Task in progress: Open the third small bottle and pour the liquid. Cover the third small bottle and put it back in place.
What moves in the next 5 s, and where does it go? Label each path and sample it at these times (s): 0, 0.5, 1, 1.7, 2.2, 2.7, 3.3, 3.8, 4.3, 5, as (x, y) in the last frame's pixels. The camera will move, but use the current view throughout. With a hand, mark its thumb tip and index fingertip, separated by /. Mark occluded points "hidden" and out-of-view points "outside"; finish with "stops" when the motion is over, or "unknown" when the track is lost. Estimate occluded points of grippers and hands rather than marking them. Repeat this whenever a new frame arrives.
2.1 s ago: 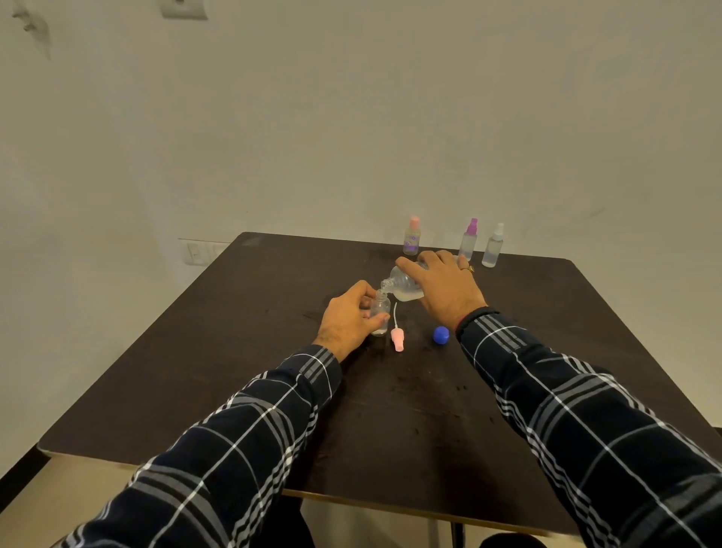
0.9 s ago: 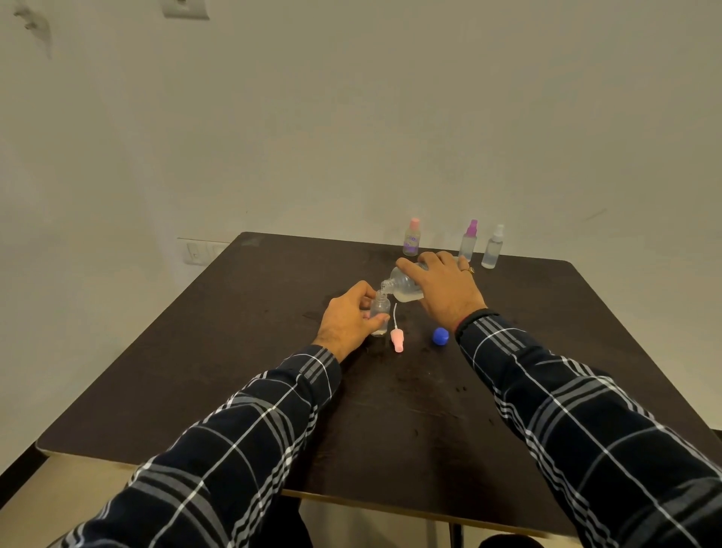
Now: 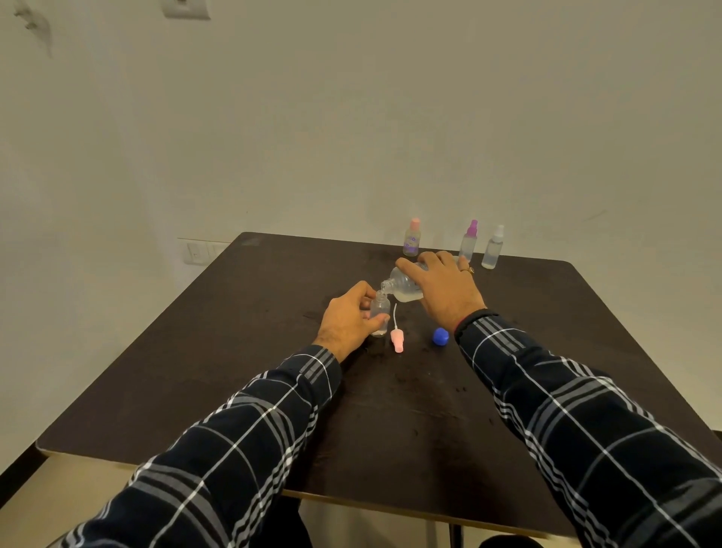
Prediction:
large clear bottle with blue label: (411, 282) (409, 283) (441, 280) (479, 288) stops
pink spray pump with tube: (397, 338) (397, 338) (397, 338) (397, 338) (397, 333) (418, 296) (427, 271) (385, 289) stops
right hand: (423, 296)/(401, 258) (423, 296)/(402, 259) (426, 299)/(442, 262) (481, 285)/(516, 275) (383, 348)/(397, 324) (425, 299)/(422, 292) (434, 265)/(429, 261) (395, 283)/(386, 279) (380, 288)/(379, 281) (376, 298)/(381, 284)

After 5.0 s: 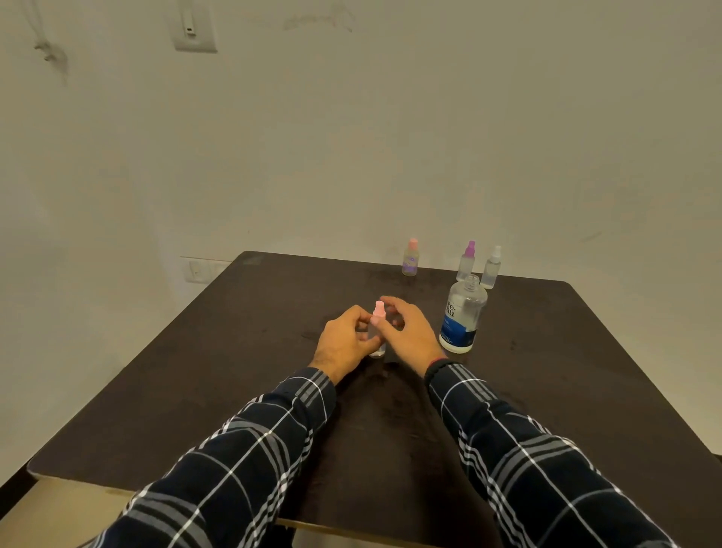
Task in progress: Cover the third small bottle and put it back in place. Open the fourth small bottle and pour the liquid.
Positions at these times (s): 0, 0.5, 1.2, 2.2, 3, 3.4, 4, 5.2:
large clear bottle with blue label: (463, 316) (463, 316) (468, 309) (471, 290) (468, 293) (465, 295) (462, 312) (462, 312)
small clear spray bottle: (377, 338) (378, 339) (378, 337) (439, 270) stops
pink spray pump with tube: (379, 311) (379, 312) (379, 312) (441, 251) (444, 245) stops
small bottle with purple label: (410, 263) (410, 263) (410, 263) (410, 263) (412, 257) (410, 262) (379, 331) (381, 346)
pink screw cap: (413, 243) (413, 243) (413, 243) (413, 243) (415, 242) (412, 247) (383, 305) (385, 318)
left hand: (384, 336)/(374, 324) (382, 337)/(374, 326) (385, 342)/(373, 327) (443, 270)/(434, 260) (420, 250)/(409, 240) (417, 262)/(406, 254) (387, 330)/(381, 309) (388, 346)/(381, 327)
right hand: (373, 319)/(379, 304) (373, 317)/(371, 303) (445, 308)/(488, 292) (444, 316)/(471, 299) (442, 320)/(473, 301) (442, 321)/(470, 301) (433, 311)/(453, 306) (382, 323)/(387, 307)

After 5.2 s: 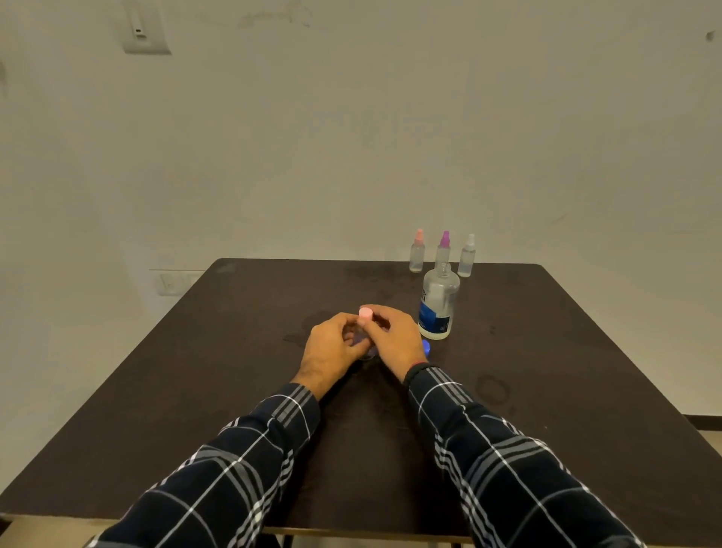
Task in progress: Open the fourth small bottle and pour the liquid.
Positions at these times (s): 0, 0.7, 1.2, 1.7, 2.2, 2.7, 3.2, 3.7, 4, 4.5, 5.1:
large clear bottle with blue label: (438, 303) (438, 303) (438, 303) (438, 303) (438, 303) (415, 295) (390, 310) (389, 309) (392, 306) (399, 300) (400, 297)
pink screw cap: (365, 314) (363, 314) (365, 313) (380, 347) stops
right hand: (363, 319)/(367, 303) (354, 323)/(357, 302) (361, 319)/(363, 303) (380, 343)/(382, 338) (429, 299)/(477, 286) (403, 313)/(416, 274) (395, 326)/(386, 289) (393, 325)/(384, 287) (399, 319)/(382, 283) (401, 317)/(380, 278) (402, 315)/(379, 276)

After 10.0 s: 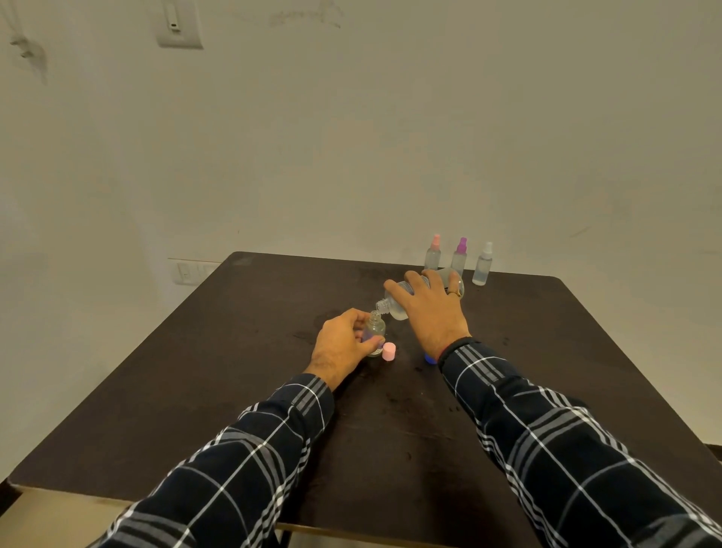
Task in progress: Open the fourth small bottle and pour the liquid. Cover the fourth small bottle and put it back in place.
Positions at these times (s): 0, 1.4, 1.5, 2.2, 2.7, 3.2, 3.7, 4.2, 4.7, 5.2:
large clear bottle with blue label: (414, 296) (414, 296) (414, 296) (408, 306) (451, 308) stops
pink screw cap: (389, 351) (389, 351) (389, 351) (389, 351) (389, 351) (388, 351) (377, 310) stops
right hand: (417, 317)/(390, 276) (416, 318)/(390, 278) (416, 318)/(390, 277) (416, 322)/(399, 282) (434, 309)/(466, 281) (386, 348)/(392, 333) (379, 316)/(374, 302) (374, 313)/(368, 294) (380, 318)/(371, 304) (374, 318)/(376, 305)

